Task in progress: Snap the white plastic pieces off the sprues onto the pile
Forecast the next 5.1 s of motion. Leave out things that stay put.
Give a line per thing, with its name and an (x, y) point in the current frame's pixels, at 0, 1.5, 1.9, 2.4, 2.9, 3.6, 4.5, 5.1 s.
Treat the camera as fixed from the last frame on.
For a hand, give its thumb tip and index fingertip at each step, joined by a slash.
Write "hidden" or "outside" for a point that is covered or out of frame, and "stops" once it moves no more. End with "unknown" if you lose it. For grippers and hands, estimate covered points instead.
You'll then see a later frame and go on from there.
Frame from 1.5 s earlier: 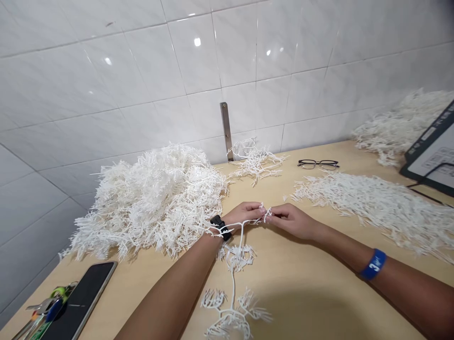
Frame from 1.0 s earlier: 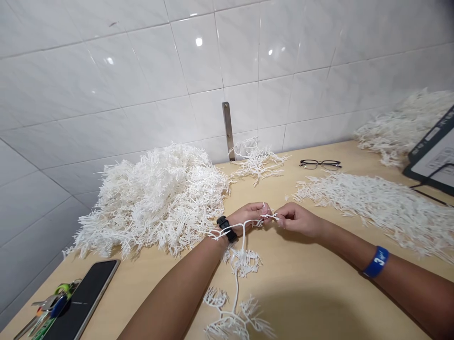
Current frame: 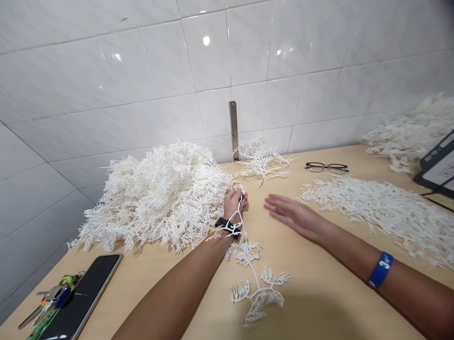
white branched plastic sprue: (248, 255) (247, 258) (247, 260) (251, 260) (266, 254) (260, 250) (274, 233) (281, 223)
left hand: (245, 186)/(243, 194) (272, 207)/(271, 205) (274, 211)/(271, 205) (272, 209)/(277, 215) (272, 206)/(278, 213) (265, 197)/(269, 202) (279, 217)/(281, 218) (273, 218)/(275, 217)
right hand: (278, 203)/(271, 197) (278, 203)/(278, 209) (273, 215)/(271, 216) (285, 199)/(288, 205) (293, 191)/(294, 197) (299, 199)/(290, 200) (289, 191)/(291, 197) (285, 196)/(284, 194)

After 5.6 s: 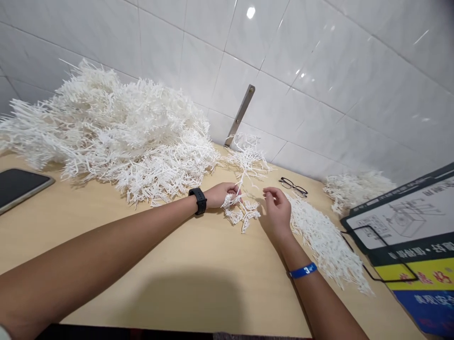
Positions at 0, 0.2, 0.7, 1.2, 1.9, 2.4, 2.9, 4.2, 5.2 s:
white branched plastic sprue: (240, 205) (239, 206) (234, 211) (233, 210) (233, 219) (237, 217) (236, 212) (231, 221) (233, 224)
left hand: (243, 202)/(239, 197) (242, 199)/(239, 196) (241, 199)/(239, 198) (241, 193)/(242, 192) (241, 194)/(246, 192) (251, 208)/(245, 203) (246, 199)/(246, 201) (248, 208)/(242, 210) (244, 210)/(242, 211)
right hand: (268, 194)/(263, 191) (263, 198)/(255, 196) (244, 212)/(238, 213) (245, 212)/(245, 214) (244, 212)/(241, 215) (251, 201)/(247, 201) (248, 203)/(245, 202) (246, 204)/(246, 212) (275, 197)/(280, 206)

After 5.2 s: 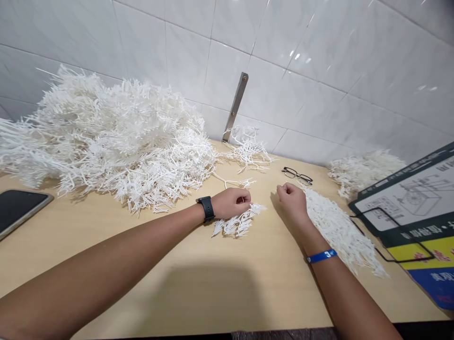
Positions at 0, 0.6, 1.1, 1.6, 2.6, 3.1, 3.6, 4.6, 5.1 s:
right hand: (279, 188)/(285, 197) (257, 197)/(256, 205) (253, 203)/(247, 206) (256, 202)/(250, 205) (259, 206)/(247, 202) (255, 206)/(253, 209) (254, 206)/(255, 208) (254, 204)/(247, 203) (255, 202)/(255, 207)

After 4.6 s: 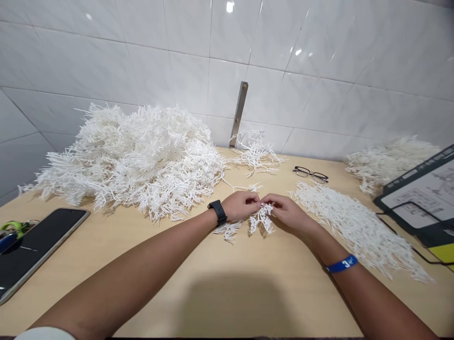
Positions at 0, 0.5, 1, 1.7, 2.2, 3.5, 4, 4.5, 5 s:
white branched plastic sprue: (252, 220) (253, 220) (252, 225) (253, 219) (254, 228) (252, 229) (248, 224) (247, 227) (252, 227)
left hand: (261, 205)/(258, 210) (264, 206)/(251, 214) (263, 209)/(252, 217) (259, 207)/(251, 211) (264, 211)/(255, 219) (264, 215)/(257, 222) (264, 206)/(257, 215) (264, 212)/(259, 219) (262, 213)/(259, 221)
right hand: (266, 207)/(259, 207) (267, 205)/(268, 210) (264, 209)/(267, 215) (262, 202)/(266, 210) (261, 208)/(263, 216) (281, 189)/(286, 198) (291, 191)/(284, 189) (265, 205)/(267, 214) (264, 203)/(270, 209)

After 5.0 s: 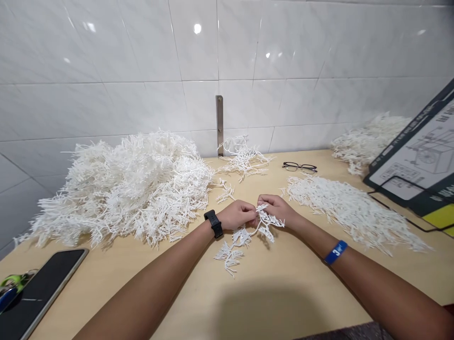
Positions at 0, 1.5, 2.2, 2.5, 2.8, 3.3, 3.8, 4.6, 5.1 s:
left hand: (256, 216)/(255, 225) (264, 210)/(256, 223) (257, 204)/(248, 212) (260, 211)/(246, 220) (260, 206)/(254, 219) (259, 204)/(255, 211) (256, 202)/(254, 207) (257, 203)/(254, 205) (261, 207)/(257, 214)
right hand: (257, 205)/(264, 210) (255, 206)/(262, 213) (256, 196)/(264, 204) (281, 177)/(285, 186) (282, 185)/(280, 189) (261, 198)/(258, 201) (259, 201)/(257, 206) (256, 205)/(256, 208) (255, 210)/(263, 220)

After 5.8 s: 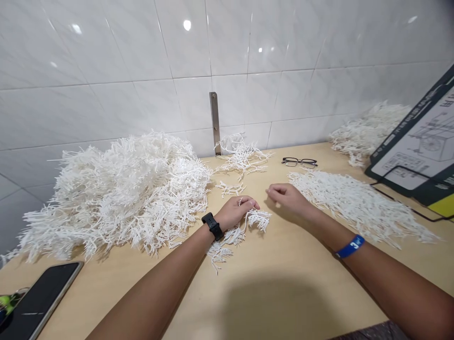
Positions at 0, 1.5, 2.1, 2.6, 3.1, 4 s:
left hand: (259, 202)/(259, 211) (262, 206)/(250, 215) (259, 212)/(248, 220) (263, 211)/(257, 216) (263, 210)/(259, 215) (261, 206)/(255, 208)
right hand: (266, 193)/(279, 202) (262, 208)/(272, 209) (289, 184)/(297, 188) (278, 181)/(285, 195) (261, 201)/(261, 208) (256, 210)/(264, 217)

